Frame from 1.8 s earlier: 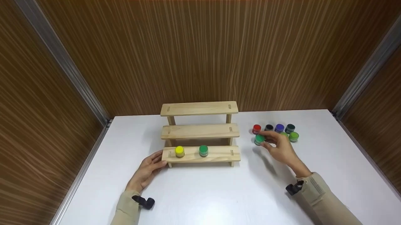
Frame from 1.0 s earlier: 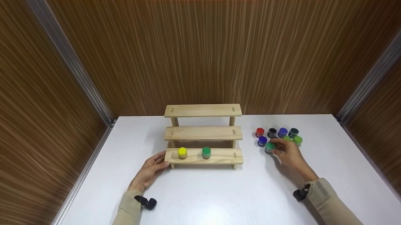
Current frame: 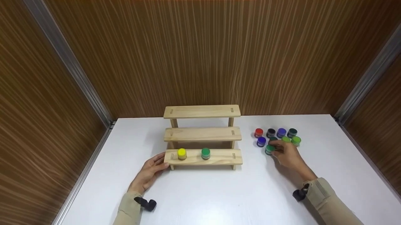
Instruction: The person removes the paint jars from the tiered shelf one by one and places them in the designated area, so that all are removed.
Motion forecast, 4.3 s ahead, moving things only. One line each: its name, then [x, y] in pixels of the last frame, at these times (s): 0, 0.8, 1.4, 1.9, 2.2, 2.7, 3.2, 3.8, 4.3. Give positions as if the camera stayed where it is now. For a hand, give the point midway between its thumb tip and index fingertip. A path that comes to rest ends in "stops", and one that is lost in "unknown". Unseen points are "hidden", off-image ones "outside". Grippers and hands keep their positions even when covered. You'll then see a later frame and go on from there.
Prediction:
green paint jar: [206, 154] [206, 154] [206, 154] [206, 154] [206, 154] [206, 154] [206, 154] [213, 149] [222, 149]
right hand: [274, 146] [275, 145] [261, 141] [237, 144] [223, 149] [210, 151] [208, 151] [214, 147] [224, 147]

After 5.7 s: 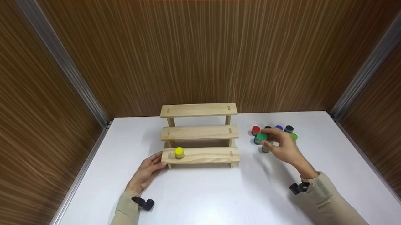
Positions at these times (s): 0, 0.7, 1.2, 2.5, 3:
green paint jar: [261, 139] [275, 137] [279, 141] [279, 147] hidden
right hand: [264, 136] [278, 134] [283, 138] [285, 138] [264, 133]

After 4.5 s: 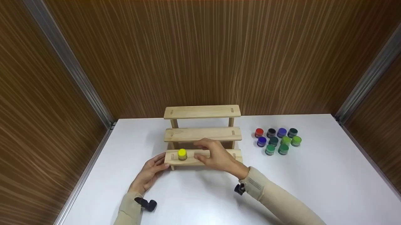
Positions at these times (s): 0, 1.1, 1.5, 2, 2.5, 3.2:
yellow paint jar: [182, 154] [182, 154] [182, 154] [190, 150] [204, 147] [228, 141]
right hand: [197, 149] [188, 153] [185, 153] [193, 148] [207, 145] [231, 139]

